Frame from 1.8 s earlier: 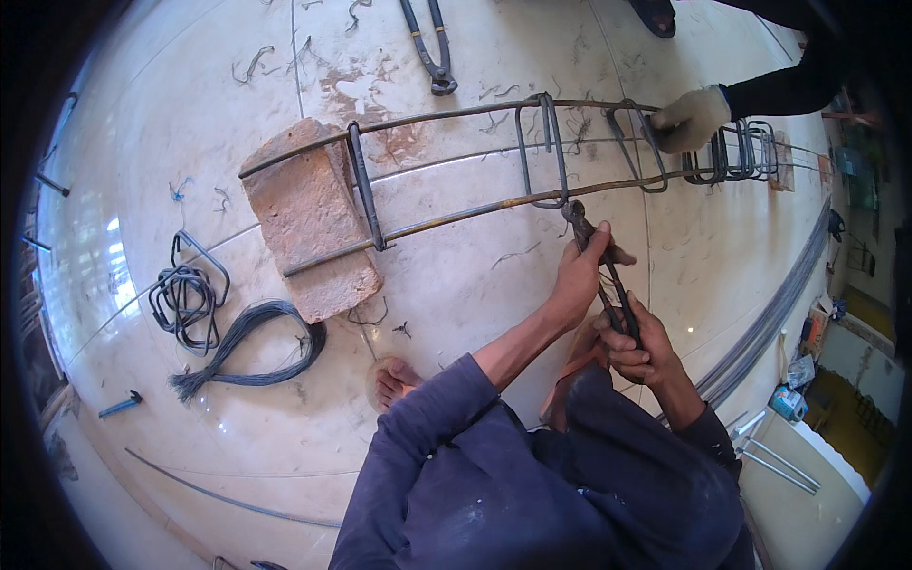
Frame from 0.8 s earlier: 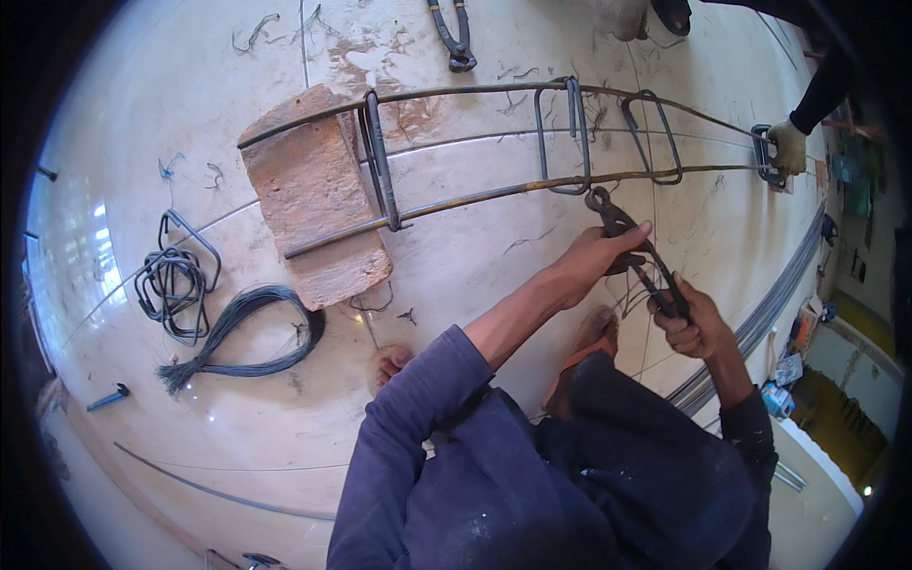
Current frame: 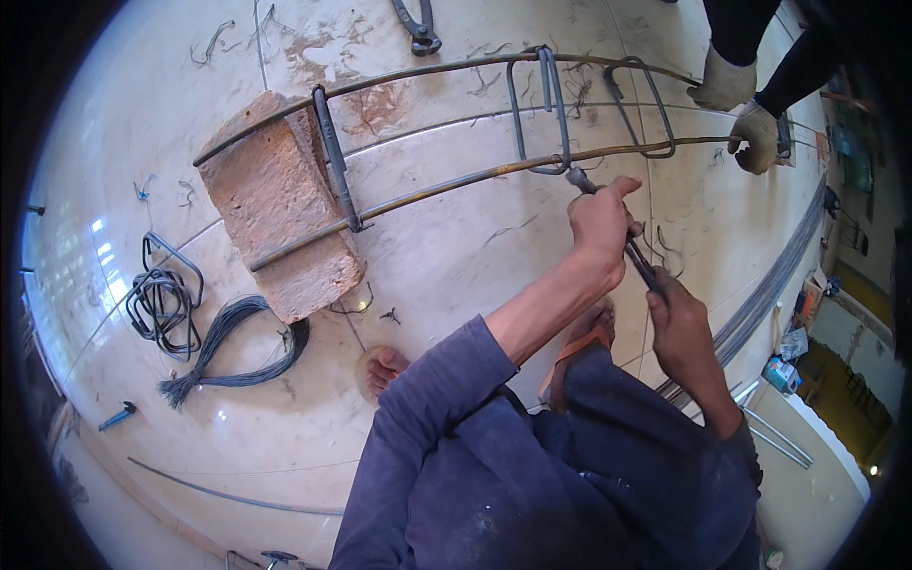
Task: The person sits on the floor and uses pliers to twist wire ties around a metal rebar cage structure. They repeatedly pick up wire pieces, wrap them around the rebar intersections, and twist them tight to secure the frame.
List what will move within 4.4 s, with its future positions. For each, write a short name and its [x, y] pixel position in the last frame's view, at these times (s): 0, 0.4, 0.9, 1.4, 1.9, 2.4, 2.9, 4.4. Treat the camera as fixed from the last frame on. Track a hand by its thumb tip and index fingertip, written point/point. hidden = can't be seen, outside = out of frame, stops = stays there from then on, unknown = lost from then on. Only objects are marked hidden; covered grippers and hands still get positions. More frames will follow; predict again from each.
black steel pincers: [624, 237] [619, 257] [615, 251] [608, 266] [609, 245] [617, 249] [601, 255] [582, 259]
thin piece of tie wire: [654, 249] [641, 256] [616, 261] [608, 276] [602, 272] [624, 272] [627, 264] [604, 252]
left hand: [630, 179]/[622, 192] [618, 175]/[608, 204] [620, 194]/[612, 215] [609, 183]/[604, 209] [623, 199]/[615, 220] [603, 175]/[606, 201] [610, 181]/[605, 216] [595, 204]/[587, 224]
right hand: [644, 295]/[649, 271] [650, 287]/[620, 312] [627, 310]/[627, 291] [620, 315]/[614, 302] [640, 286]/[624, 304] [639, 306]/[642, 287] [624, 300]/[600, 326] [608, 304]/[581, 320]

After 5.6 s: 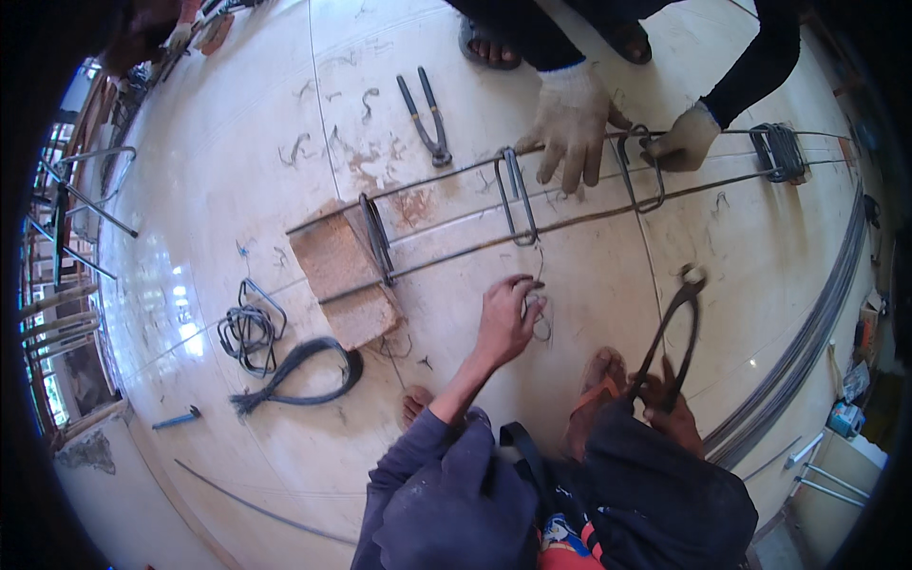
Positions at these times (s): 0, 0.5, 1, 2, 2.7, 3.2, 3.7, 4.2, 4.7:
black steel pincers: [674, 335] [725, 337] [585, 305] [567, 303] [563, 292] [575, 298] stops
thin piece of tie wire: [540, 292] [532, 272] [528, 284] [529, 285] [534, 289] [552, 297] [613, 275] [611, 283] [576, 299]
left hand: [538, 301]/[533, 278] [527, 276]/[531, 268] [518, 296]/[522, 292] [522, 294]/[528, 290] [531, 302]/[533, 296] [564, 290]/[577, 278] [533, 398]/[572, 360] [551, 280]/[547, 274] [588, 285]/[569, 282]
right hand: [644, 411]/[648, 359] [659, 359]/[678, 303] [579, 336]/[579, 318] [570, 335]/[573, 313] [561, 333]/[556, 331] [590, 328]/[578, 339] [597, 320]/[582, 348] [584, 335]/[572, 336] [580, 346]/[572, 344]

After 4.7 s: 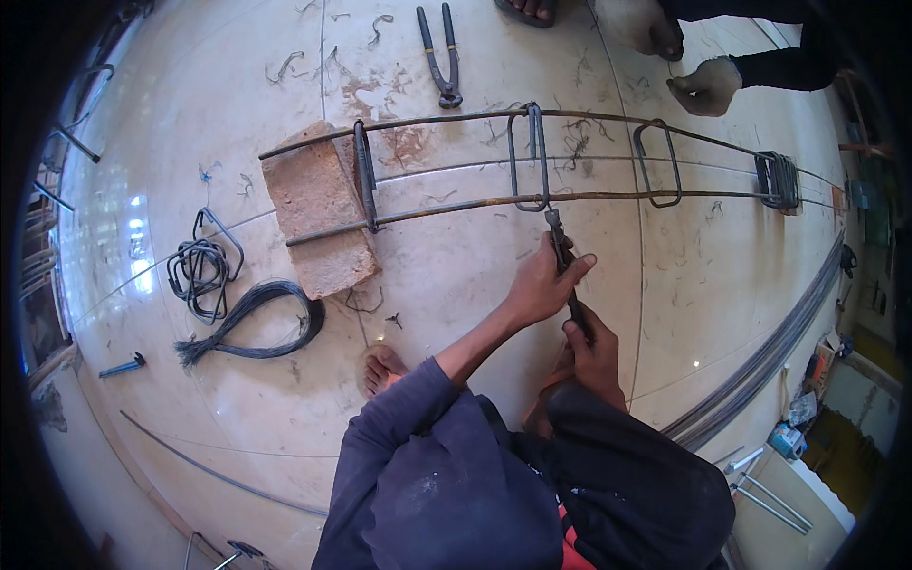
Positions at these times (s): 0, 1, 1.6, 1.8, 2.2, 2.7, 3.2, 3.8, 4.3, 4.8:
black steel pincers: [567, 274] [568, 284] [549, 294] [547, 300] [546, 323] [530, 277] [526, 251] [538, 257] [626, 284] hidden
thin piece of tie wire: [573, 274] [586, 304] [565, 304] [521, 344] [488, 263] [445, 274] [481, 244] [472, 234] [430, 275] [442, 411]
left hand: [590, 262]/[568, 255] [577, 241]/[576, 256] [569, 260]/[567, 266] [563, 306]/[561, 305] [496, 311]/[505, 305] [441, 298]/[434, 276] [471, 256]/[467, 240] [490, 260]/[475, 246] [466, 316]/[464, 313] [451, 460]/[451, 441]
right hand: [569, 323]/[559, 320] [578, 322]/[556, 337] [567, 334]/[553, 359] [557, 347]/[542, 356] [562, 365]/[564, 347] [520, 323]/[523, 317] [517, 302]/[516, 298] [536, 304]/[535, 297] [629, 317]/[641, 293] [467, 345]/[396, 325]

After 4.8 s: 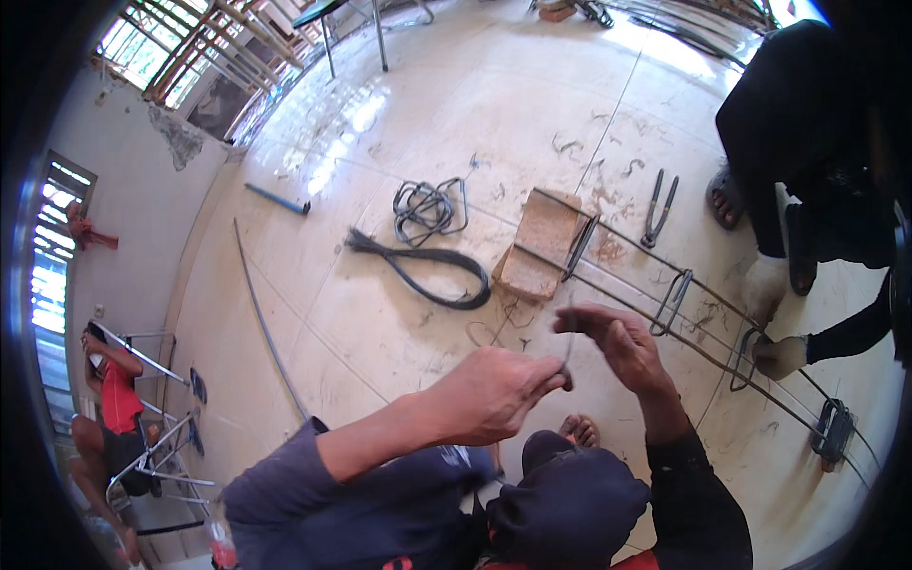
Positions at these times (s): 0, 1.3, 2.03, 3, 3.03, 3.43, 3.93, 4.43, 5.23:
thin piece of tie wire: [569, 353] [705, 507] [744, 435] [728, 427] [728, 427] [722, 424] [701, 435] [713, 434] [727, 381]
left hand: [549, 386]/[553, 381] [659, 492]/[696, 498] [752, 425]/[741, 428] [738, 374]/[725, 377] [742, 378]/[728, 380] [743, 403]/[732, 404] [722, 380]/[722, 368] [725, 376]/[717, 368] [729, 377]/[718, 368]
right hand: [606, 328]/[571, 307] [778, 477]/[778, 463] [739, 435]/[746, 431] [704, 425]/[699, 406] [705, 427]/[699, 409] [714, 446]/[708, 434] [715, 429]/[708, 422] [714, 436]/[714, 429] [729, 387]/[738, 375]

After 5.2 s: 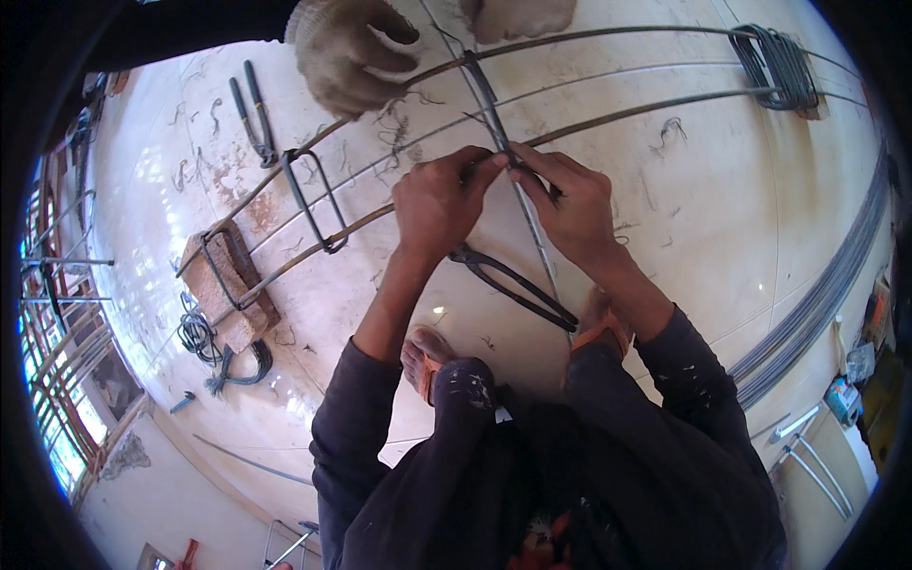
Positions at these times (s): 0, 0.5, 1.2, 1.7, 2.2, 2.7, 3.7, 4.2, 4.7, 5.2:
thin piece of tie wire: [510, 165] [523, 167] [524, 211] [523, 208] [538, 209] [541, 182] [515, 127] [547, 107] [554, 171] [550, 143]
left hand: [504, 161]/[485, 159] [514, 163]/[488, 158] [510, 164]/[469, 167] [512, 163]/[495, 159] [511, 160]/[502, 153] [514, 157]/[503, 152] [519, 159]/[497, 150] [526, 157]/[500, 152] [527, 155]/[503, 152] [524, 157]/[495, 149]
right hand: [519, 173]/[516, 144] [571, 191]/[555, 164] [536, 233]/[526, 222] [527, 207]/[519, 193] [545, 218]/[532, 203] [552, 196]/[552, 185] [527, 119]/[526, 109] [535, 139]/[533, 125] [565, 201]/[562, 167] [542, 173]/[536, 136]

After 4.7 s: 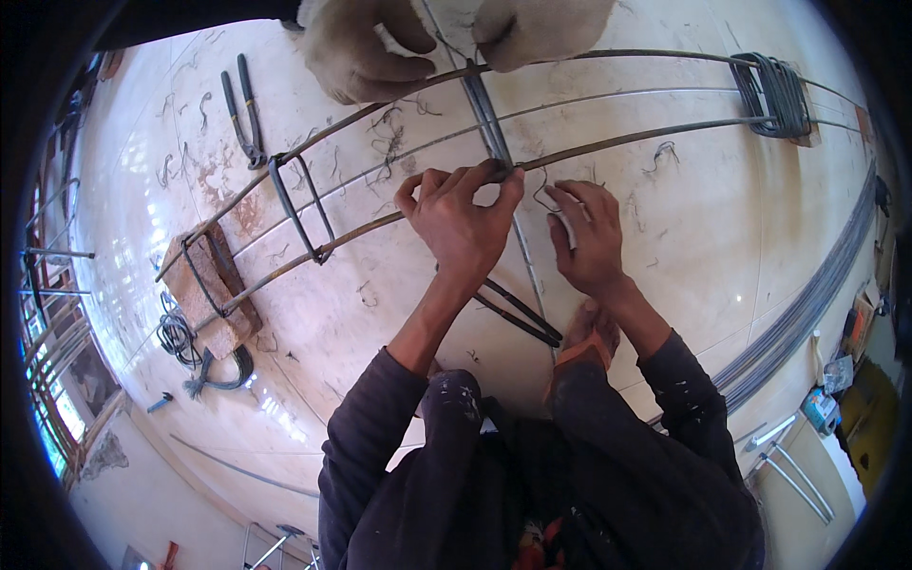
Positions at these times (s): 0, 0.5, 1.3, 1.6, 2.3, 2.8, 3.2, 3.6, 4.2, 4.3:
thin piece of tie wire: [544, 192] [542, 163] [533, 201] [544, 233] [543, 221] [480, 182] [446, 189] [568, 157] [585, 160] [571, 158]
left hand: [519, 175]/[495, 171] [516, 176]/[486, 167] [512, 185]/[504, 163] [521, 208]/[513, 169] [519, 201]/[516, 182] [491, 199]/[489, 192] [489, 182]/[485, 166] [504, 196]/[531, 171] [518, 218]/[540, 208] [530, 203]/[559, 196]
right hand: [554, 221]/[553, 188] [531, 191]/[527, 155] [551, 232]/[531, 193] [545, 244]/[523, 203] [519, 179]/[542, 181] [522, 194]/[525, 188] [508, 197]/[512, 188] [504, 207]/[513, 200] [540, 165]/[524, 198] [543, 179]/[537, 208]

